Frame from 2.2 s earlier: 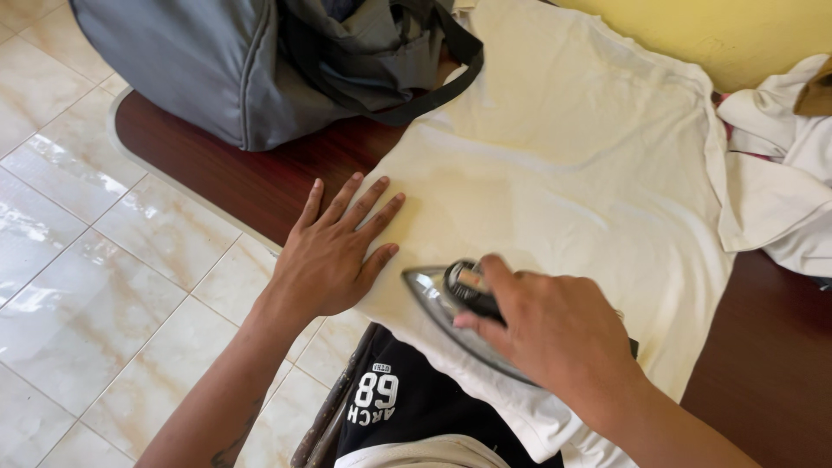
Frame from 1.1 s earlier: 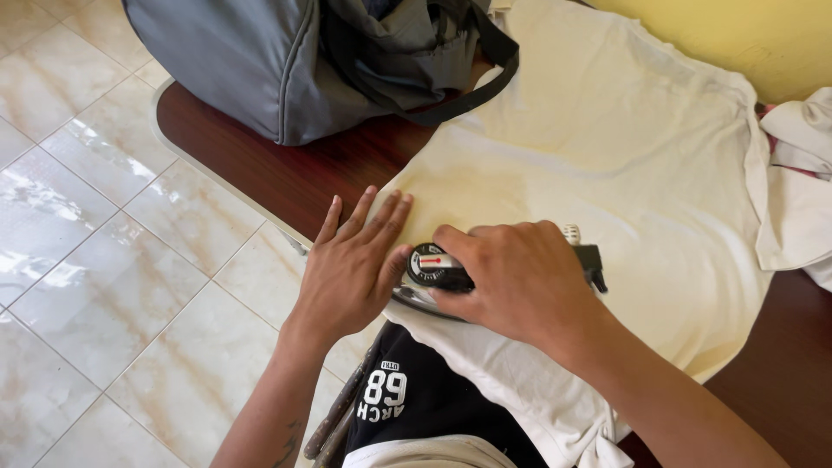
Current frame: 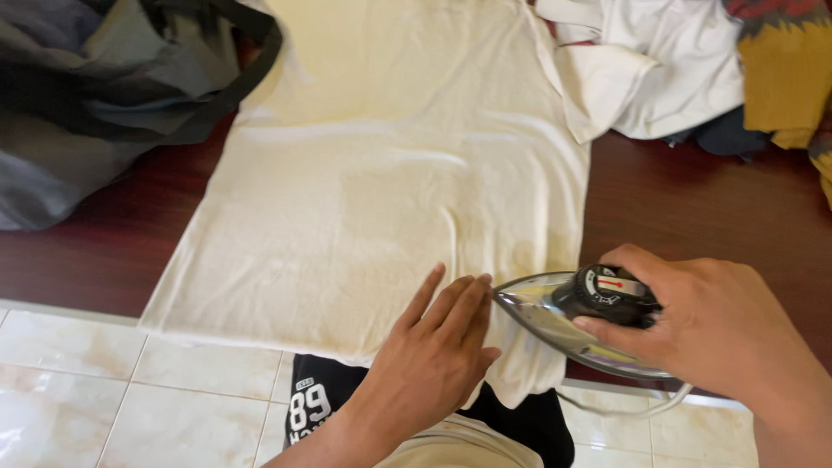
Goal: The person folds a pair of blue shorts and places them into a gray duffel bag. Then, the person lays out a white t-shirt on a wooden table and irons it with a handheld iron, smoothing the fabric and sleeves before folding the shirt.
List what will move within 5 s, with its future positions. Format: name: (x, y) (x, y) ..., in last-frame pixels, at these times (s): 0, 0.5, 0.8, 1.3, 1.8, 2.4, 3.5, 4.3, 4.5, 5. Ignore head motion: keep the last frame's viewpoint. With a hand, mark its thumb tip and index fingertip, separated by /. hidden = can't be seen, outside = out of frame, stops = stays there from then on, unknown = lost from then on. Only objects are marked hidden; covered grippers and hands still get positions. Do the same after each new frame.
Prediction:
black and chrome clothes iron: (605, 319) (687, 338) (654, 331) (547, 325) (713, 321) (591, 269) (492, 215) (506, 260) (507, 264) (511, 302)
left hand: (493, 354)/(484, 297) (574, 409)/(598, 368) (538, 430)/(550, 382) (464, 349)/(435, 273) (491, 286)/(518, 243) (575, 176)/(600, 150) (433, 176)/(449, 141) (433, 192)/(447, 144) (424, 196)/(435, 144) (410, 291)/(400, 233)
right hand: (585, 323)/(618, 276) (657, 321)/(716, 298) (625, 332)/(675, 282) (512, 335)/(541, 280) (682, 295)/(743, 274) (574, 258)/(611, 235) (471, 247)/(471, 187) (498, 294)/(481, 239) (489, 304)/(482, 242) (485, 327)/(499, 270)

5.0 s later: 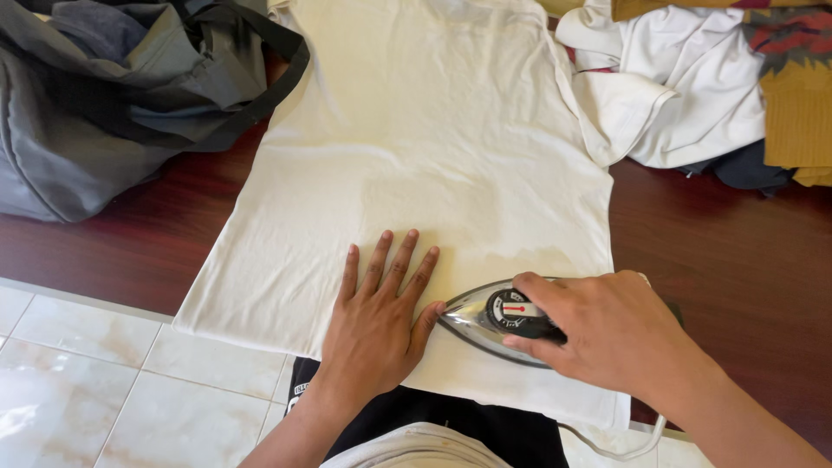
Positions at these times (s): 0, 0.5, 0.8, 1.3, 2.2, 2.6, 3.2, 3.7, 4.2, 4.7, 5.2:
black and chrome clothes iron: (539, 319) (598, 297) (628, 253) (709, 261) (764, 249) outside stops
white t-shirt: (422, 189) (422, 189) (422, 189) (422, 189) (422, 189) (422, 189) (449, 197) (453, 242) (440, 238) (465, 245) (470, 226)
left hand: (439, 303)/(431, 246) (482, 329)/(477, 267) (492, 338)/(483, 268) (532, 296)/(528, 240) (569, 259)/(560, 202) (488, 141)/(488, 112) (365, 226)/(343, 165) (351, 354)/(323, 278) (352, 173)/(343, 132) (353, 181)/(342, 128) (430, 101)/(418, 59)
right hand: (512, 343)/(527, 286) (584, 282)/(632, 271) (631, 214)/(681, 235) (701, 215)/(757, 247) (776, 191)/(825, 229) (604, 193)/(629, 158) (536, 234)/(562, 181) (540, 350)/(564, 275) (483, 219)/(491, 173) (597, 155)/(614, 113) (581, 140)/(589, 104)

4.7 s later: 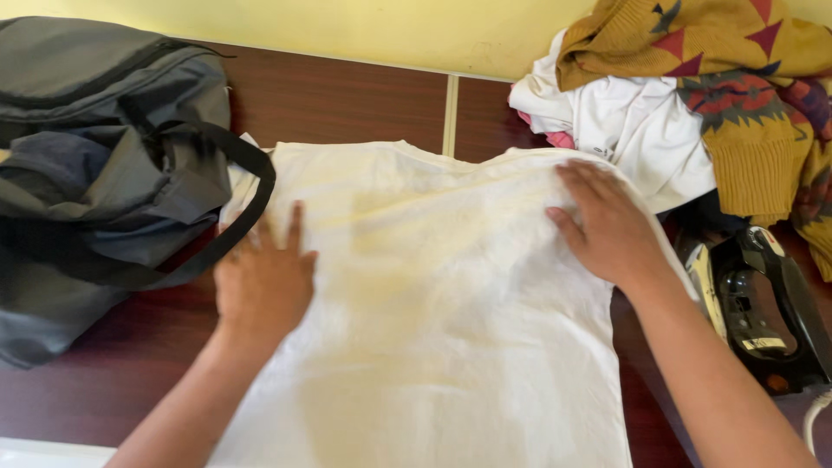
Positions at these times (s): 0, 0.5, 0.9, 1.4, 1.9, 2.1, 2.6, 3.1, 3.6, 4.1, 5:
black and chrome clothes iron: (754, 312) (754, 312) (754, 312) (754, 312) (754, 312) (754, 312) (754, 312) (754, 312) (754, 312) (816, 335) (750, 292)
white t-shirt: (435, 312) (442, 286) (442, 272) (448, 268) (441, 272) (438, 275) (435, 293) (433, 330) (429, 313) stops
left hand: (317, 257)/(301, 207) (388, 169)/(372, 129) (521, 185)/(546, 174) (572, 195)/(576, 161) (571, 201)/(575, 159) (548, 220)/(553, 173) (396, 359)/(377, 289) (389, 447)/(362, 362) (528, 259)/(513, 207) (744, 358)/(727, 292) (652, 296)/(638, 217)
right hand: (553, 212)/(565, 169) (538, 198)/(540, 162) (638, 243)/(674, 219) (701, 171)/(710, 179) (618, 217)/(655, 169) (596, 266)/(626, 213) (544, 357)/(571, 294) (587, 417)/(601, 353) (656, 318)/(719, 292) (824, 299)/outside (713, 272)/(783, 266)

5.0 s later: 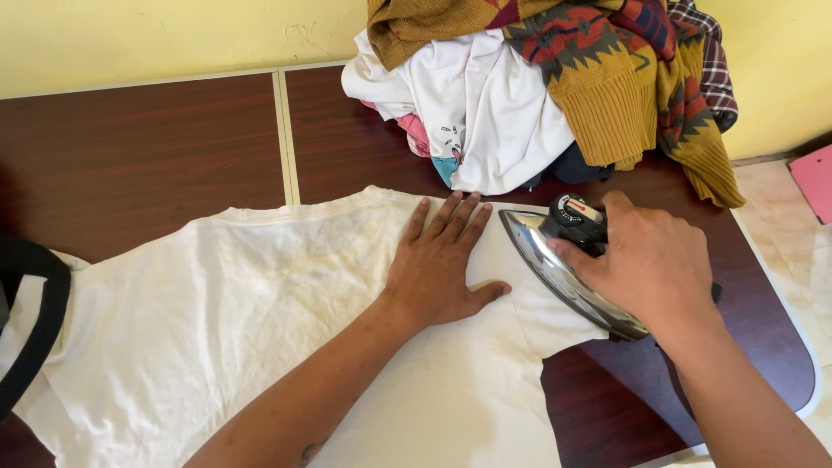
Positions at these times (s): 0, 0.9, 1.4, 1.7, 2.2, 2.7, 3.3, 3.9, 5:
black and chrome clothes iron: (591, 266) (594, 236) (597, 231) (596, 244) (607, 234) (610, 272) (612, 284) (656, 233) (473, 256)
left hand: (506, 288)/(482, 204) (507, 292)/(480, 201) (505, 296)/(480, 201) (507, 296)/(482, 200) (503, 273)/(507, 215) (504, 274)/(506, 217) (500, 279)/(502, 217) (458, 253)/(454, 205) (377, 261)/(358, 169)
right hand: (557, 251)/(617, 232) (557, 237)/(592, 194) (559, 240)/(596, 195) (563, 258)/(589, 212) (556, 248)/(594, 200) (571, 298)/(589, 248) (577, 321)/(590, 269) (592, 197)/(651, 187) (408, 253)/(448, 214)

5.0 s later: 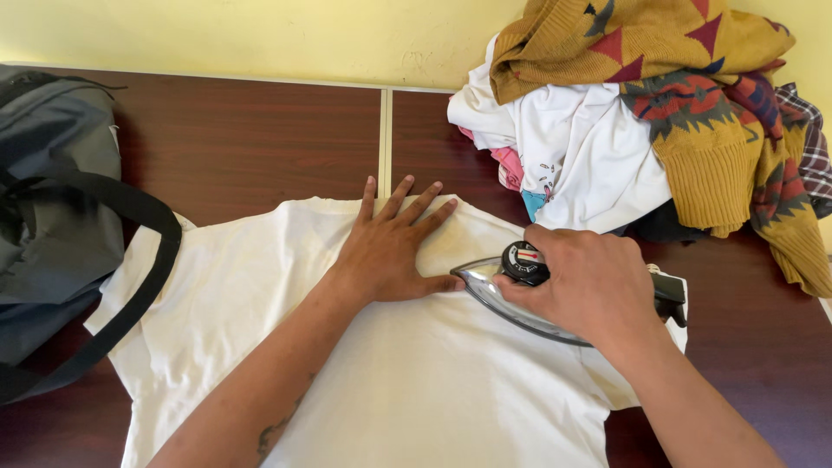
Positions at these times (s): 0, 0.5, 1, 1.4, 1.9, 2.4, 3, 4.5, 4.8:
black and chrome clothes iron: (559, 292) (555, 267) (560, 272) (568, 267) (595, 383) outside (564, 405) (508, 292) (498, 295)
left hand: (460, 283)/(453, 196) (474, 241)/(466, 207) (470, 276)/(461, 202) (463, 243)/(465, 198) (580, 272)/(585, 281) (576, 305)/(590, 286) (468, 308)/(462, 252) (450, 316)/(442, 246) (357, 266)/(356, 223)
right hand: (498, 279)/(539, 248) (493, 232)/(538, 221) (504, 235)/(553, 222) (511, 234)/(557, 212) (552, 362)/(600, 304) (647, 430)/(690, 391) (527, 355)/(567, 321) (490, 244)/(531, 234) (472, 253)/(528, 255)

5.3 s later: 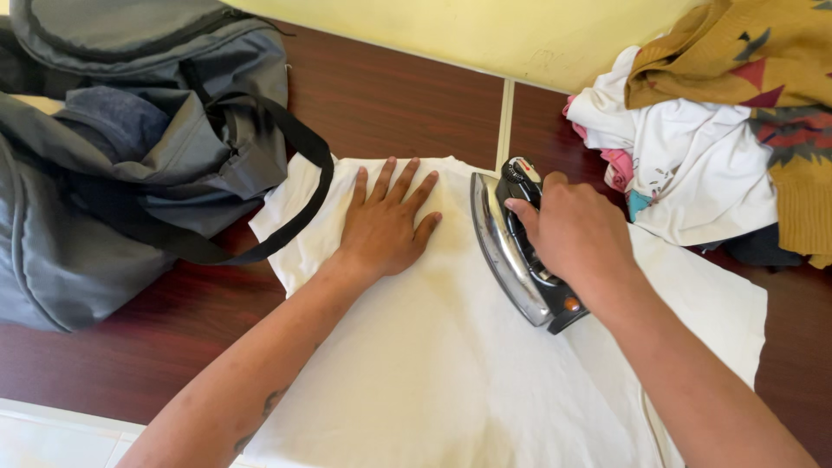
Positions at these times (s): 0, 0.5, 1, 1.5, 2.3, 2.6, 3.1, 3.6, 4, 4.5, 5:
black and chrome clothes iron: (524, 247) (526, 237) (430, 238) (423, 227) (469, 256) (476, 237) (419, 258) (367, 305) (353, 312) (357, 340) (384, 416)
left hand: (434, 217)/(431, 174) (366, 222)/(389, 176) (324, 223)/(298, 180) (355, 221)/(346, 173) (352, 218)/(351, 174) (363, 221)/(364, 176) (332, 239)/(340, 202) (299, 248)/(312, 207) (297, 247)/(309, 207) (292, 292)/(302, 249) (288, 320)/(285, 271)
right hand: (512, 204)/(555, 215) (501, 191)/(552, 197) (402, 197)/(449, 196) (395, 183)/(440, 185) (444, 219)/(491, 212) (453, 194)/(500, 195) (387, 241)/(436, 222) (328, 303)/(386, 264) (308, 310)/(367, 270) (318, 358)/(361, 298) (359, 449)/(392, 378)

